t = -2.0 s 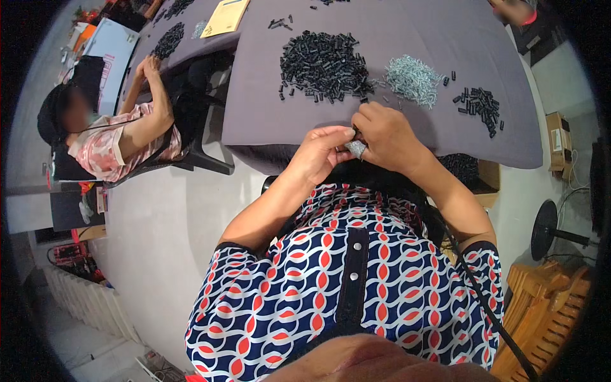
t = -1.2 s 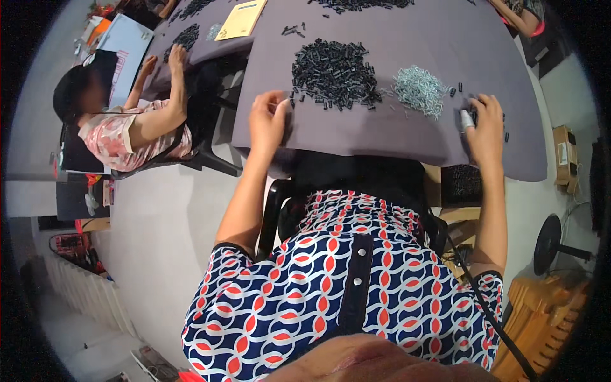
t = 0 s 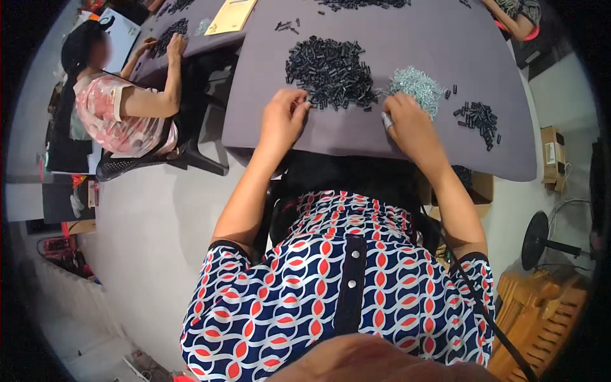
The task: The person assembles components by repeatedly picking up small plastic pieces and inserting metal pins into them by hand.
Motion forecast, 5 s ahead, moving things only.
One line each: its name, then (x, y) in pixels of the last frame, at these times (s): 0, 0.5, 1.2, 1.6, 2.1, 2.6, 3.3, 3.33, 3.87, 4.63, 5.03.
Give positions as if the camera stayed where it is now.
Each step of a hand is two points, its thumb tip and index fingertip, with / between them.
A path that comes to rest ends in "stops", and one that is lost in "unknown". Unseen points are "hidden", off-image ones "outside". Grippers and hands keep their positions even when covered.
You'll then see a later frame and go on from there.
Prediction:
small black plastic piece: hidden hidden hidden (324, 114) (325, 105) (327, 110) hidden hidden hidden (375, 135) (378, 160)
left hand: (307, 105)/(304, 95) (333, 108)/(332, 96) (331, 114)/(331, 104) (326, 120)/(327, 108) (330, 112)/(327, 98) (329, 113)/(328, 104) (340, 115)/(341, 108) (340, 115)/(342, 108) (339, 115)/(338, 111) (372, 136)/(376, 135) (373, 159)/(377, 158)
right hand: (395, 118)/(391, 109) (373, 121)/(369, 109) (391, 135)/(386, 121) (392, 137)/(387, 120) (394, 136)/(388, 122) (395, 136)/(390, 122) (400, 136)/(394, 122) (400, 137)/(394, 122) (402, 135)/(394, 121) (394, 136)/(385, 124) (390, 160)/(383, 151)

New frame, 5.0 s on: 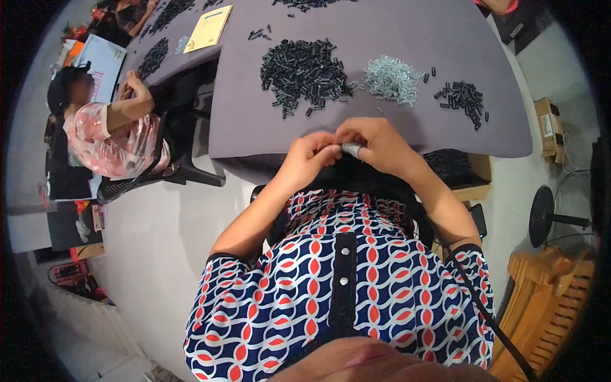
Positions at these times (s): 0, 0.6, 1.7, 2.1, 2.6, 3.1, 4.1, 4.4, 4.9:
small black plastic piece: (340, 146) (325, 147) (318, 130) (318, 130) (316, 131) (309, 128) (321, 135) (322, 146) (323, 136)
left hand: (335, 145)/(339, 143) (319, 149)/(326, 149) (312, 131)/(318, 130) (314, 133)/(318, 131) (311, 134)/(316, 131) (304, 129)/(309, 127) (316, 136)/(321, 136) (316, 142)/(324, 144) (315, 135)/(324, 135)
right hand: (352, 145)/(343, 136) (347, 141)/(346, 134) (385, 112)/(381, 103) (373, 115)/(370, 105) (360, 109)/(356, 100) (343, 106)/(341, 97) (334, 138)/(328, 133) (341, 145)/(326, 139) (339, 136)/(322, 128)

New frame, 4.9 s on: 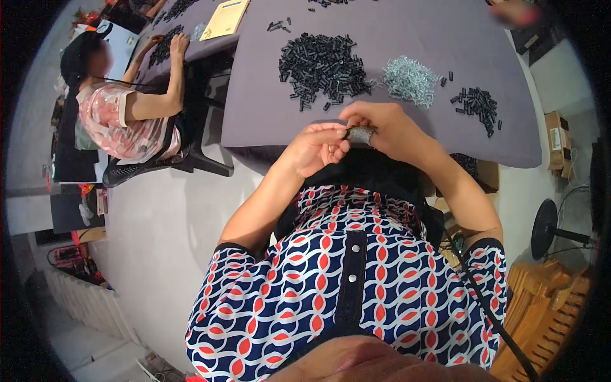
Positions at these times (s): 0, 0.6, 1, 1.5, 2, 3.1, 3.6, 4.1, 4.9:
small black plastic piece: hidden hidden hidden hidden hidden (334, 110) (328, 115) (325, 114) (339, 123)
left hand: (339, 129)/(347, 130) (341, 127)/(346, 128) (341, 129)/(349, 131) (343, 124)/(349, 124) (350, 142)/(359, 144) (330, 113)/(332, 111) (324, 116)/(329, 114) (323, 116)/(325, 113) (334, 124)/(342, 123)
right hand: (363, 132)/(347, 123) (354, 126)/(356, 124) (357, 134)/(353, 125) (354, 134)/(354, 119) (357, 151)/(361, 143) (389, 107)/(387, 86) (377, 109)/(375, 88) (384, 110)/(375, 98) (353, 118)/(350, 114)

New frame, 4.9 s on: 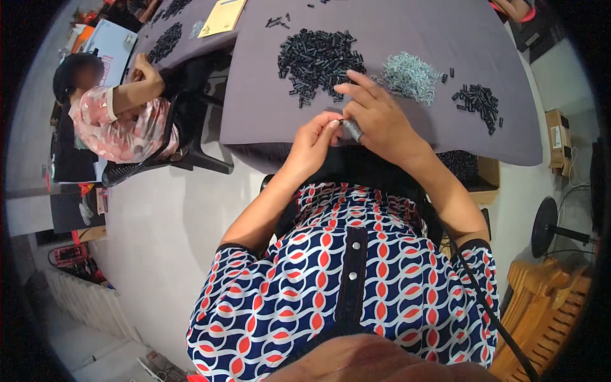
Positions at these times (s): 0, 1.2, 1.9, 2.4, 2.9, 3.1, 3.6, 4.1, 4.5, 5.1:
small black plastic piece: (341, 121) (336, 130) (322, 123) (322, 124) (321, 125) (321, 124) (325, 125) (334, 124) (345, 122) (343, 122)
left hand: (336, 123)/(344, 122) (332, 126)/(344, 130) (317, 120)/(329, 125) (317, 121)/(330, 125) (316, 122)/(328, 126) (316, 122)/(329, 125) (320, 121)/(332, 126) (329, 122)/(339, 127) (340, 123)/(348, 127) (337, 120)/(346, 124)
right hand: (356, 117)/(353, 113) (351, 133)/(343, 128) (341, 99)/(337, 96) (367, 105)/(361, 95) (361, 106)/(357, 96) (365, 104)/(359, 96) (365, 109)/(361, 98) (349, 123)/(340, 117) (358, 119)/(351, 113) (358, 120)/(352, 114)

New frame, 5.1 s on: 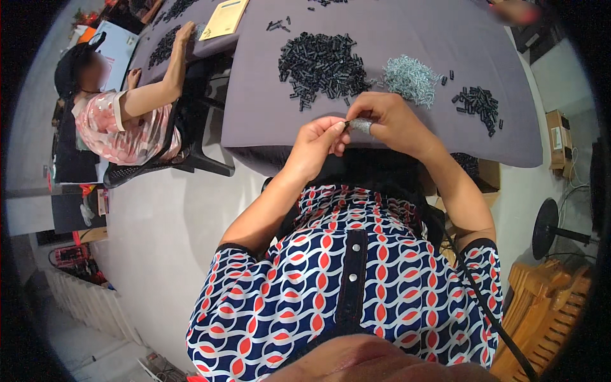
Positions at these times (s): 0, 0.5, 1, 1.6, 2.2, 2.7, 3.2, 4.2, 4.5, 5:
small black plastic piece: (346, 124) (352, 127) (358, 140) (356, 138) (360, 139) (355, 127) (353, 132) (352, 145) (367, 141) hidden
left hand: (340, 123)/(349, 126) (349, 130)/(354, 126) (353, 137)/(361, 147) (357, 140)/(362, 146) (354, 137)/(365, 151) (348, 130)/(362, 137) (343, 133)/(357, 135) (346, 141)/(355, 143) (351, 135)/(361, 136) (303, 109)/(295, 103)
right hand: (361, 123)/(354, 117) (365, 126)/(360, 121) (370, 137)/(365, 132) (370, 137)/(364, 130) (370, 139)/(355, 122) (363, 142)/(353, 114) (360, 146)/(347, 123) (352, 151)/(350, 138) (369, 146)/(367, 126) (461, 102)/(462, 80)

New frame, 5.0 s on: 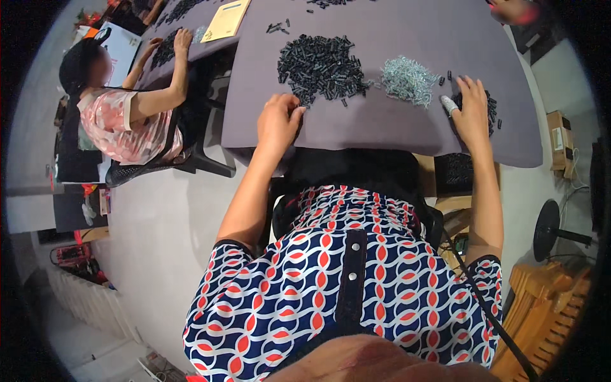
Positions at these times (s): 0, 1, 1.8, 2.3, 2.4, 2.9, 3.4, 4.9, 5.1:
small black plastic piece: hidden hidden hidden hidden hidden (346, 96) (366, 133) (356, 130) (359, 137)
left hand: (301, 108)/(294, 102) (317, 113)/(317, 102) (338, 113)/(338, 105) (343, 97)/(343, 86) (347, 93)/(349, 83) (345, 98)/(341, 92) (364, 137)/(362, 128) (351, 131)/(353, 128) (355, 138)/(357, 134)
right hand: (458, 101)/(460, 79) (387, 110)/(377, 94) (380, 112)/(375, 103) (384, 113)/(376, 98) (386, 111)/(378, 96) (390, 111)/(382, 98) (377, 137)/(372, 128) (370, 131)/(359, 121) (374, 137)/(362, 126)

